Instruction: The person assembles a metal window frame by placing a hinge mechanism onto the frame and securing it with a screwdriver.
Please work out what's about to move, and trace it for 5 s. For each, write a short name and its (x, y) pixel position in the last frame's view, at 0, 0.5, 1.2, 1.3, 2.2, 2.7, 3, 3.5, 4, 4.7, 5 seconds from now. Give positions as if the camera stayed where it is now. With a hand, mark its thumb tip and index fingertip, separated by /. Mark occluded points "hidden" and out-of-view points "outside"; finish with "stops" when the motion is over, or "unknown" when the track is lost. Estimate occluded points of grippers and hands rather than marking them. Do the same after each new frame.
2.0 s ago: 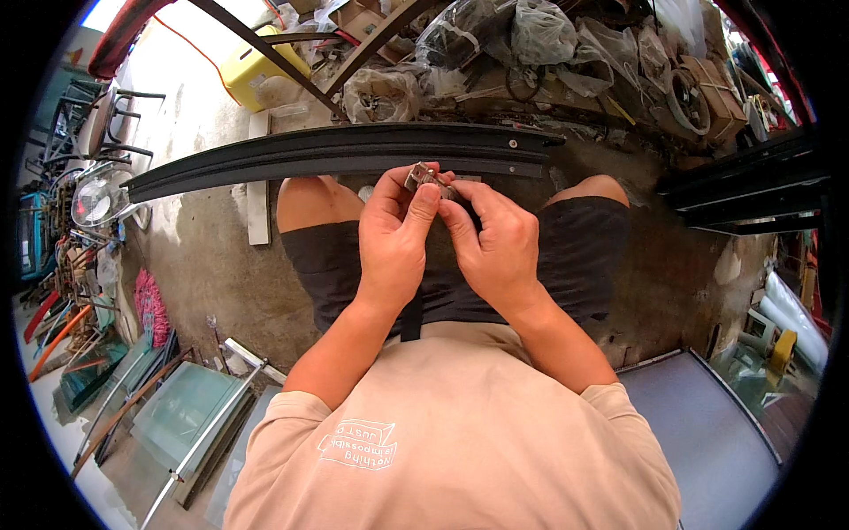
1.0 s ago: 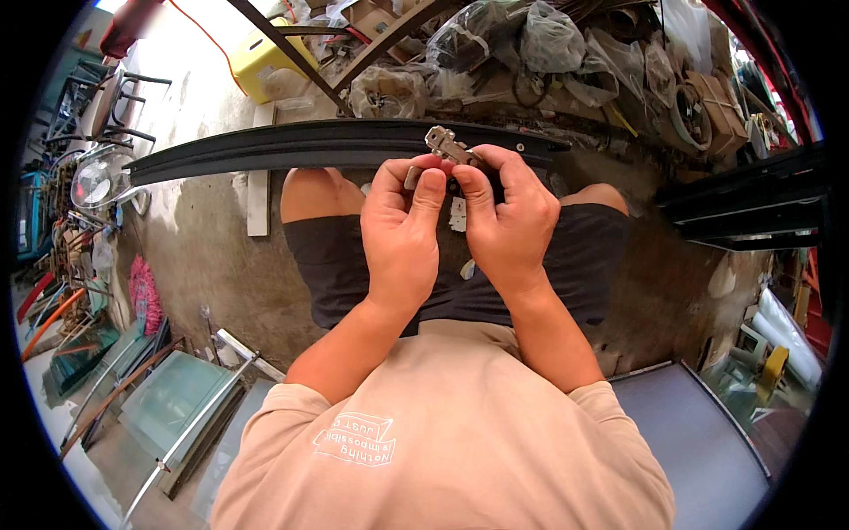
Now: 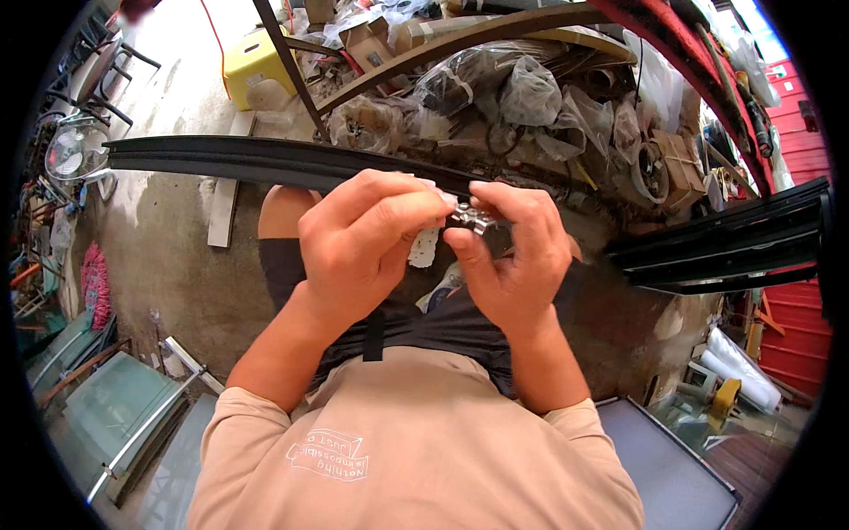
silver metal window hinge: (464, 216) (436, 284) (426, 290) (426, 283) (396, 220) (323, 40) (313, 34) (265, 46) (293, 43) (365, 44) (372, 48)
yellow T-handle screwdriver: hidden hidden hidden hidden outside outside outside outside outside (584, 73) (583, 87)
left hand: (427, 209)/(441, 199) (428, 284)/(422, 268) (386, 355)/(389, 317) (371, 351)/(380, 316) (401, 225)/(433, 211) (338, 24)/(360, 11) (326, 17)/outside (268, 34)/outside (304, 36)/(346, 20) (396, 46)/(418, 68) (395, 49)/(414, 69)
right hand: (439, 234)/(478, 192) (440, 284)/(488, 286) (464, 326)/(514, 301) (473, 317)/(521, 291) (460, 280)/(493, 232) outside outside outside outside (632, 71)/(601, 57) (615, 74)/(609, 53)

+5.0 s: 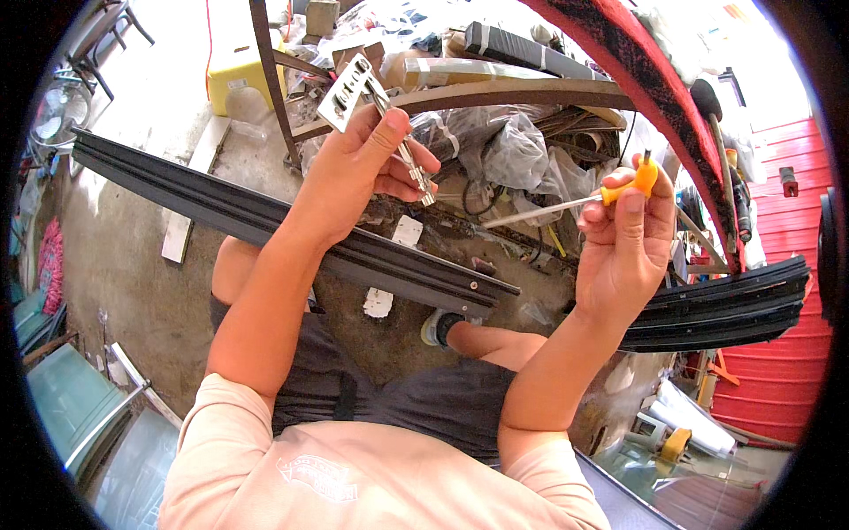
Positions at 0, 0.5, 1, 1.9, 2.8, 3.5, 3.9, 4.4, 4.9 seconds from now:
silver metal window hinge: (369, 98) (397, 119) (406, 127) (427, 139) (440, 142) (417, 142) (415, 138) (418, 145) (415, 147)
yellow T-handle screwdriver: (600, 197) (547, 193) (545, 202) (531, 220) (526, 218) (524, 227) (523, 224) (528, 226) (532, 227)
left hand: (397, 107)/(412, 131) (426, 128)/(427, 150) (436, 135)/(432, 156) (448, 154)/(440, 161) (441, 156)/(437, 161) (439, 146)/(437, 157) stops
right hand: (641, 195)/(637, 165) (577, 190)/(573, 179) (569, 197)/(565, 191) (563, 201)/(538, 206) (563, 189)/(525, 195) (545, 239)/(532, 224) (539, 235)/(528, 225) (579, 200)/(531, 197) (586, 204)/(535, 200)

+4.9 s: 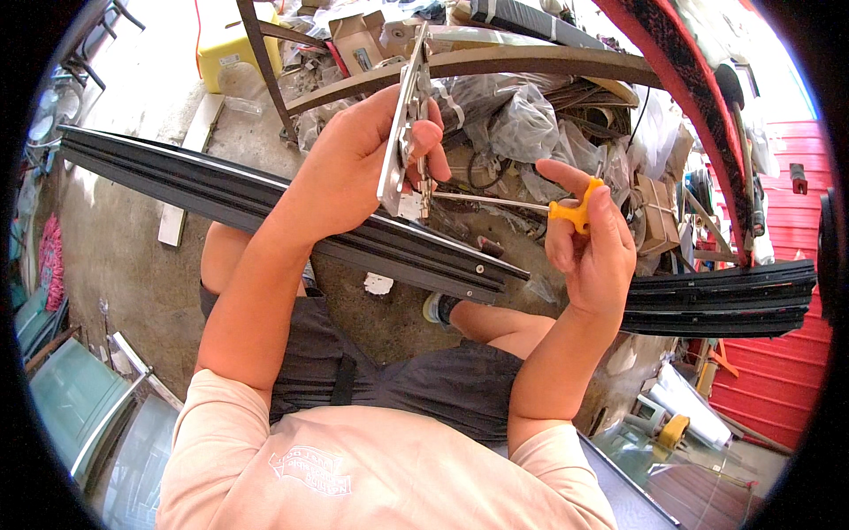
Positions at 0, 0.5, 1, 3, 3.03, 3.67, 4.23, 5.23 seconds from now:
silver metal window hinge: (411, 117) (429, 113) (420, 118) (403, 101) (406, 106) (417, 126) (413, 104) (403, 122)
yellow T-handle screwdriver: (544, 208) (543, 205) (536, 204) (546, 211) (545, 211) (536, 208) (535, 209) (527, 188)
right hand: (605, 187)/(548, 179) (601, 183)/(551, 172) (588, 176)/(541, 168) (581, 211)/(560, 179) (576, 213)/(560, 176) (580, 188)/(548, 170) (548, 229)/(573, 154) (583, 188)/(536, 211)

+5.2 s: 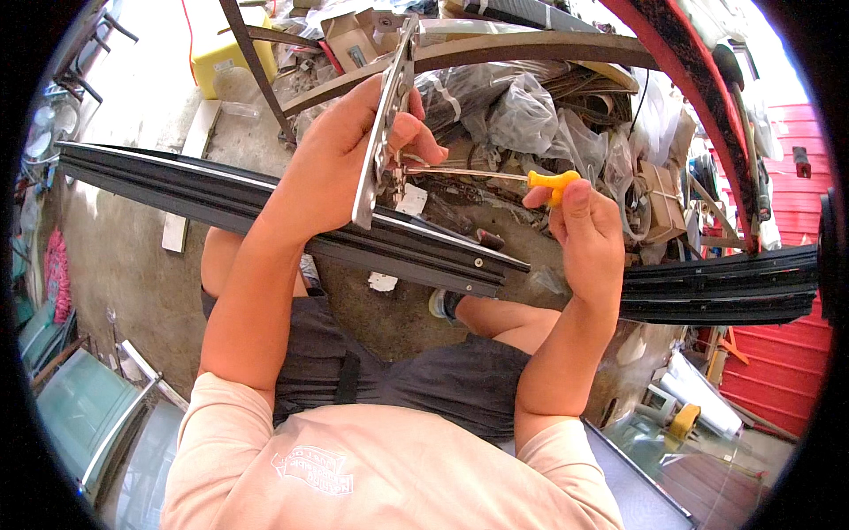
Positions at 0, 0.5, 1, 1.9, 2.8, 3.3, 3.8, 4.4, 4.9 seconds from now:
silver metal window hinge: (390, 117) (391, 132) (355, 113) (327, 116) (335, 100) (339, 106) (347, 97) stops
yellow T-handle screwdriver: (523, 178) (528, 179) (546, 171) (475, 151) (511, 148) (527, 159) (521, 171) (504, 176) (467, 217)
left hand: (420, 114)/(421, 121) (424, 124)/(422, 118) (417, 121)/(413, 93) (362, 137)/(384, 96) (375, 105)/(388, 86) (390, 112)/(402, 93) (395, 116)/(410, 91) (402, 113)/(415, 89) (405, 112)/(418, 89)
right hand: (580, 175)/(534, 201) (587, 173)/(539, 211) (585, 185)/(576, 182) (469, 158)/(435, 178) (505, 161)/(468, 165) (516, 178)/(487, 173) (504, 192)/(486, 182) (485, 200)/(473, 187) (439, 256)/(450, 215)

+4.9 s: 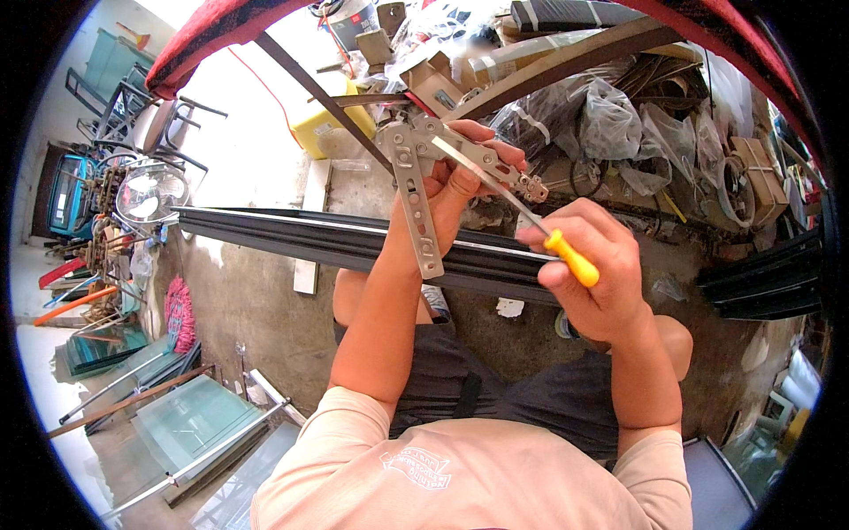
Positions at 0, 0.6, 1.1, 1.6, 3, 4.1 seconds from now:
silver metal window hinge: (427, 150) (434, 150) (439, 156) (451, 183) (416, 184) (425, 185)
yellow T-handle screwdriver: (547, 233) (527, 250) (533, 245) (540, 243) (546, 213) (521, 237)
left hand: (477, 156)/(487, 131) (485, 161)/(490, 132) (491, 163)/(496, 136) (507, 179)/(501, 145) (462, 167)/(436, 118) (471, 167)/(443, 118)
right hand: (526, 269)/(534, 234) (510, 289)/(524, 251) (515, 283)/(523, 249) (522, 282)/(523, 255) (543, 249)/(517, 206) (488, 272)/(517, 247)

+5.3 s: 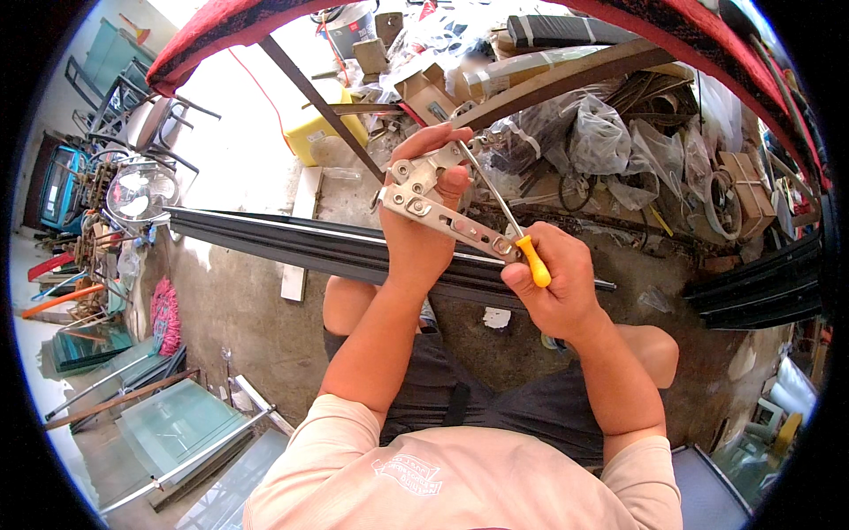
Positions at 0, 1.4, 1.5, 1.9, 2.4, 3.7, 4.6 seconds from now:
silver metal window hinge: (424, 189) (487, 154) (487, 154) (485, 158) (486, 159) (484, 157) (441, 140)
yellow T-handle screwdriver: (520, 236) (589, 184) (588, 183) (585, 187) (585, 187) (571, 190) (575, 210)
left hand: (468, 168)/(443, 129) (463, 163)/(488, 168) (464, 163)/(487, 169) (464, 165)/(483, 174) (471, 166)/(487, 181) (471, 162)/(483, 175) (431, 152)/(439, 140)
right hand: (494, 272)/(519, 257) (585, 185)/(557, 232) (583, 186)/(556, 232) (578, 193)/(553, 232) (577, 193)/(556, 232) (556, 206)/(547, 231) (533, 240)/(542, 227)

